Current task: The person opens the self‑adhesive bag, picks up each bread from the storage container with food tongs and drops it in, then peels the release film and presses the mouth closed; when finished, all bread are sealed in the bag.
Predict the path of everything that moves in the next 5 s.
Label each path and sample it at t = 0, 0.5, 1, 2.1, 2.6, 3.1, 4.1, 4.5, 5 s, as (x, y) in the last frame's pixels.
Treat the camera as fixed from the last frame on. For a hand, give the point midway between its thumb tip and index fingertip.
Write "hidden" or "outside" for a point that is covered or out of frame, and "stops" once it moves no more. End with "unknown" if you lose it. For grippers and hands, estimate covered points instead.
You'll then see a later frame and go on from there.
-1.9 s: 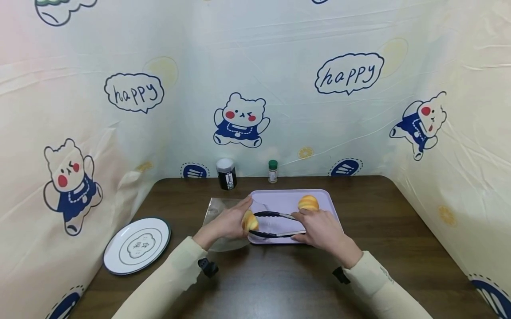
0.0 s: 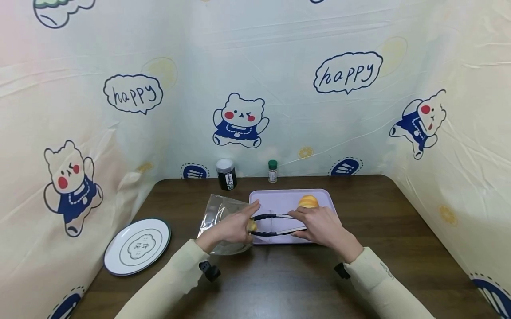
pale yellow bread: (250, 226) (248, 222) (250, 221) (248, 224) (251, 220) (249, 221) (243, 217) stops

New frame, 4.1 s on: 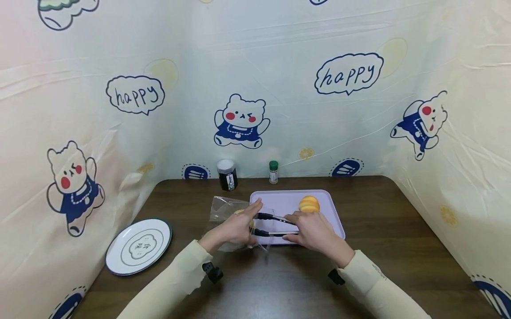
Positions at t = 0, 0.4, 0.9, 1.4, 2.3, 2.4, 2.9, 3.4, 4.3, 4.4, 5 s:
metal tongs with black tips: (280, 226) (278, 224) (278, 224) (280, 225) (283, 222) (284, 222) (287, 222) (300, 215) (333, 211) stops
left hand: (253, 223) (255, 223) (255, 222) (254, 220) (244, 216) (244, 216) (240, 217) (236, 214) (239, 214) stops
right hand: (277, 229) (276, 226) (275, 227) (275, 227) (281, 226) (281, 226) (284, 225) (297, 219) (332, 217) stops

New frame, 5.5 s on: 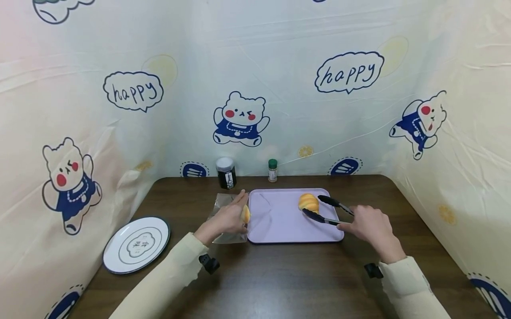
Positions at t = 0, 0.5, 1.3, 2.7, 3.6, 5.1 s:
metal tongs with black tips: (339, 214) (338, 216) (332, 214) (300, 226) (301, 226) (290, 222)
orange striped croissant: (308, 205) (310, 204) (302, 201) (255, 216) stops
right hand: (339, 224) (338, 225) (333, 219) (302, 229) (301, 229) (291, 227)

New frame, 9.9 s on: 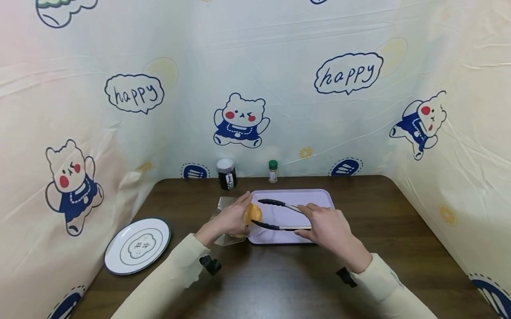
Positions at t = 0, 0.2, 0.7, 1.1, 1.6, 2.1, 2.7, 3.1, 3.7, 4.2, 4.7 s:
metal tongs with black tips: (291, 217) (297, 215) (321, 202) (339, 198) (359, 202) (364, 209) (365, 213) stops
clear self-adhesive plastic bag: (242, 220) (242, 220) (244, 220) (244, 220) (243, 220) (242, 220) (236, 217) (234, 208) (243, 204) (248, 205) (251, 207)
pale yellow bread: hidden hidden hidden hidden hidden (237, 231) (235, 225) (235, 215) (244, 211) (249, 212) (251, 216)
orange striped croissant: (252, 214) (252, 215) (252, 215) (252, 214) (251, 214) (248, 212) (242, 206) (240, 196) (249, 191) (254, 192) (257, 192)
left hand: (244, 213) (243, 213) (243, 213) (243, 213) (242, 213) (238, 210) (231, 204) (228, 193) (238, 189) (243, 188) (246, 190)
right hand: (290, 221) (296, 220) (323, 207) (338, 203) (358, 208) (363, 215) (362, 215) (346, 201) (304, 208) (270, 219) (254, 220)

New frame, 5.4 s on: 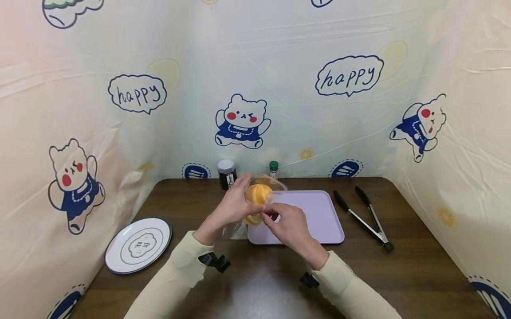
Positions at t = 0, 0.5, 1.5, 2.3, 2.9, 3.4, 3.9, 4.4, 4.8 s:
clear self-adhesive plastic bag: (255, 208) (260, 209) (283, 216) (277, 203) (274, 207) (267, 215) (261, 220) (259, 221) (260, 224)
pale yellow bread: (254, 218) (263, 212) (292, 215) (284, 200) (284, 205) (273, 217) (273, 221) (274, 224) (275, 230)
orange striped croissant: (259, 195) (262, 191) (273, 208) (263, 195) (265, 199) (260, 205) (261, 208) (262, 213) (263, 217)
left hand: (251, 191) (247, 187) (247, 192) (242, 185) (245, 185) (253, 183) (257, 186) (259, 190) (262, 193)
right hand: (255, 215) (269, 201) (284, 188) (301, 183) (298, 186) (295, 189) (274, 196) (265, 189) (264, 190)

